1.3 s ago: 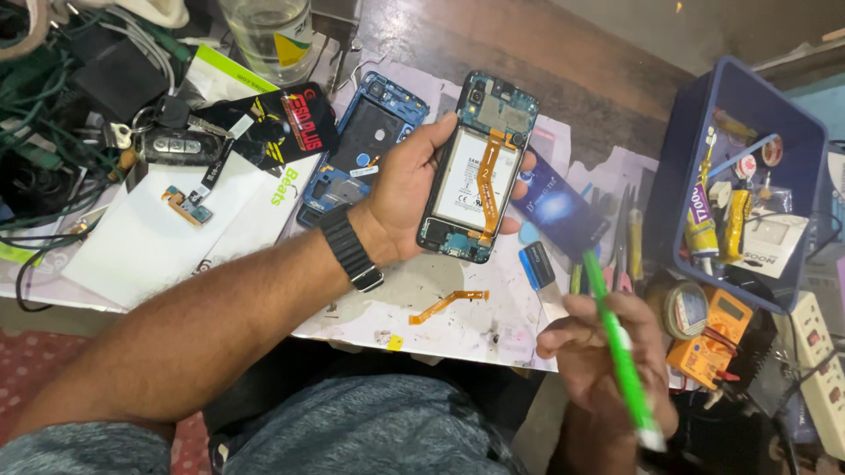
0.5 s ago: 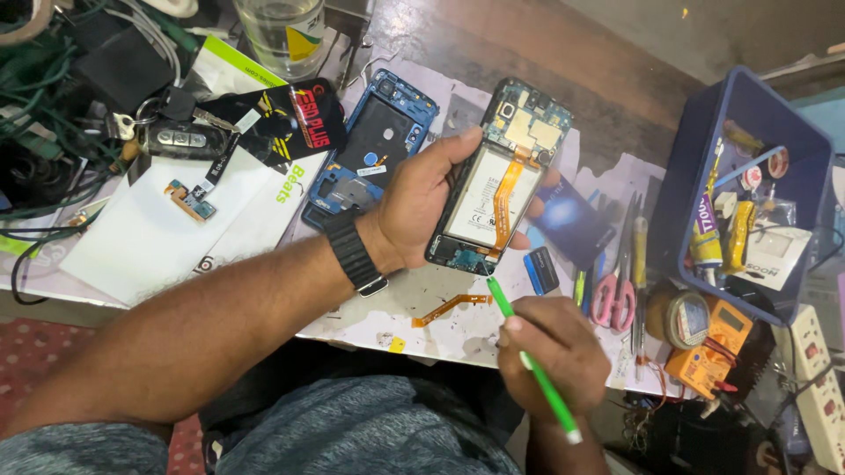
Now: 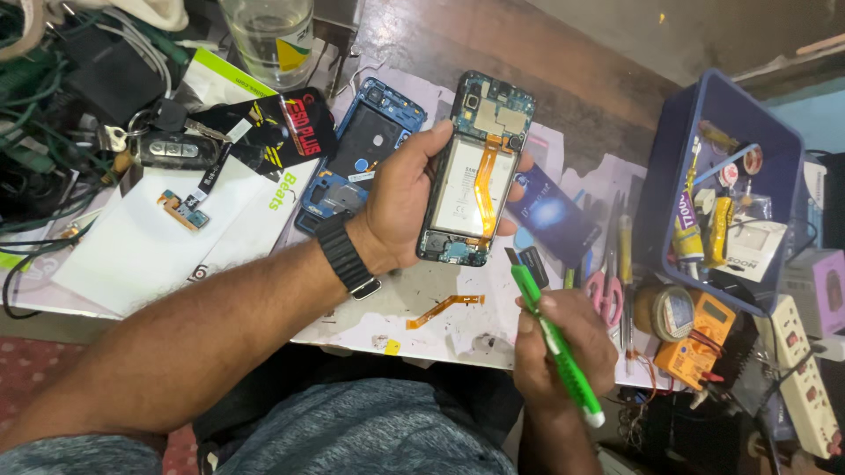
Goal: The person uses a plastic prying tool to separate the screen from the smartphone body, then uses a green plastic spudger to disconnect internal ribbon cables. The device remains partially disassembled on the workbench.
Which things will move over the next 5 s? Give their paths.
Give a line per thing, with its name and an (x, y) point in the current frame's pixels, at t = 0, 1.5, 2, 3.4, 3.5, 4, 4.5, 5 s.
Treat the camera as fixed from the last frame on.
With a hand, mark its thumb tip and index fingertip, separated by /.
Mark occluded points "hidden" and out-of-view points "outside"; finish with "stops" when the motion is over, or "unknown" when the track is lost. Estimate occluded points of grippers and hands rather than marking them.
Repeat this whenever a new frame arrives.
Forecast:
opened smartphone with exposed battery: (475, 170) (477, 174) (453, 165) (483, 201) (483, 182) (460, 170) (460, 167) (469, 163)
green plastic cutter tool: (554, 340) (492, 365) (459, 334) (650, 334) (638, 348) (506, 326) (519, 319) (501, 350)
darker orange ribbon cable: (444, 306) (444, 306) (444, 306) (444, 306) (444, 306) (449, 316) (457, 321) (457, 321)
bright orange ribbon cable: (485, 187) (486, 191) (467, 177) (484, 220) (485, 203) (470, 178) (470, 173) (475, 186)
left hand: (443, 122)/(514, 135) (447, 131)/(514, 143) (419, 127)/(479, 119) (464, 133)/(532, 160) (456, 130)/(525, 155) (424, 109)/(498, 131) (423, 105)/(498, 126) (445, 107)/(515, 125)
right hand: (531, 311)/(548, 301) (472, 324)/(486, 327) (448, 291)/(456, 295) (625, 321)/(637, 303) (611, 337)/(624, 319) (483, 315)/(491, 305) (489, 304)/(498, 304) (470, 322)/(490, 310)

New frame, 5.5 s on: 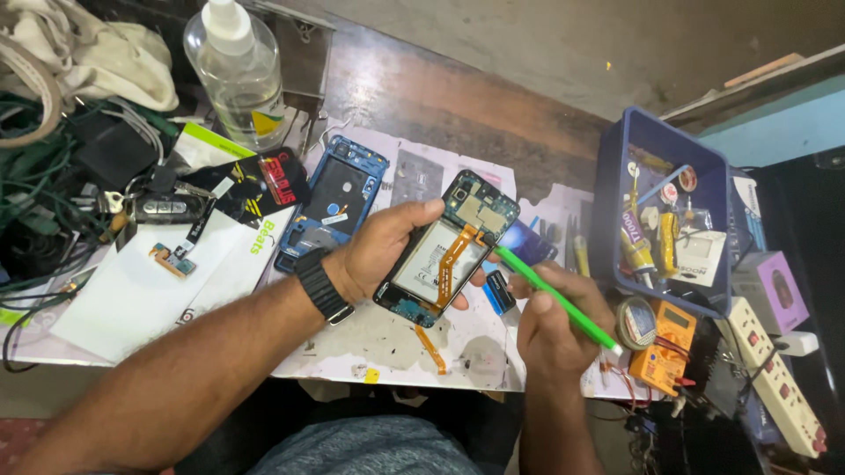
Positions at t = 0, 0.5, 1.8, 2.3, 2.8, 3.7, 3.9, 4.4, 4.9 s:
opened smartphone with exposed battery: (446, 248) (449, 246) (440, 221) (434, 217) (433, 218) (435, 220) (433, 221) (425, 209) (416, 192)
green plastic cutter tool: (557, 298) (553, 298) (524, 339) (490, 365) (468, 367) (459, 367) (462, 372) (478, 348) (418, 389)
bright orange ribbon cable: (450, 263) (453, 262) (446, 237) (441, 231) (440, 231) (449, 234) (436, 229) (412, 328) (419, 313)
left hand: (437, 199)/(492, 224) (439, 202)/(489, 227) (416, 175)/(475, 189) (407, 169)/(469, 182) (409, 170)/(466, 183) (413, 173)/(467, 190) (413, 171)/(468, 188) (397, 163)/(453, 179) (382, 152)/(440, 161)
right hand: (544, 293)/(546, 271) (542, 289)/(550, 271) (521, 338)/(525, 317) (469, 350)/(484, 342) (456, 349)/(455, 344) (445, 357)/(443, 349) (451, 362)/(451, 356) (437, 340)/(467, 323) (391, 396)/(401, 373)

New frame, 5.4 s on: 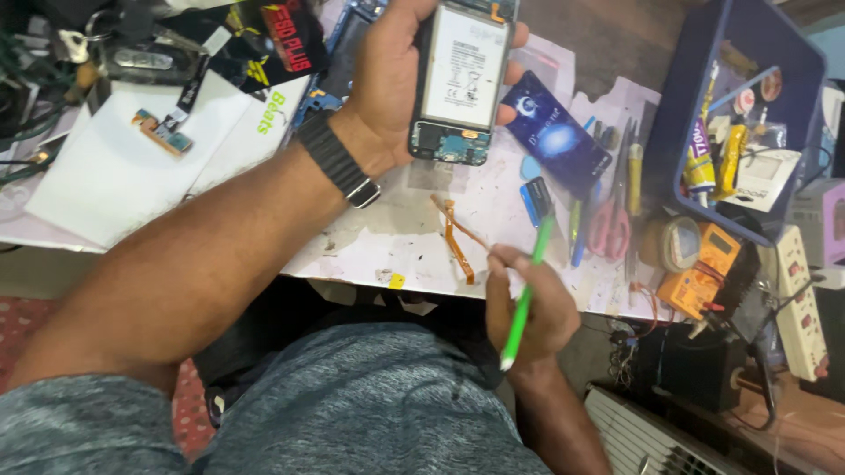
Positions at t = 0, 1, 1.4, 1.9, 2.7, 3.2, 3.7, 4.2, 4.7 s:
opened smartphone with exposed battery: (465, 59) (481, 84) (499, 105) (483, 98) (492, 87) (487, 85) stops
green plastic cutter tool: (526, 293) (562, 300) (598, 287) (560, 283) (559, 266) (535, 267) (530, 264) (535, 262) (538, 258)
darker orange ribbon cable: (463, 228) (500, 231) stops
left hand: outside/(506, 13) outside/(526, 35) (489, 32)/(560, 72) (469, 23)/(539, 57) (464, 11)/(546, 43) (459, 9)/(542, 37) stops
right hand: (490, 257)/(514, 257) (535, 279)/(557, 267) (582, 285)/(596, 255) (533, 270)/(557, 252) (546, 265)/(553, 237) (517, 254)/(538, 241) (513, 251)/(536, 236) stops

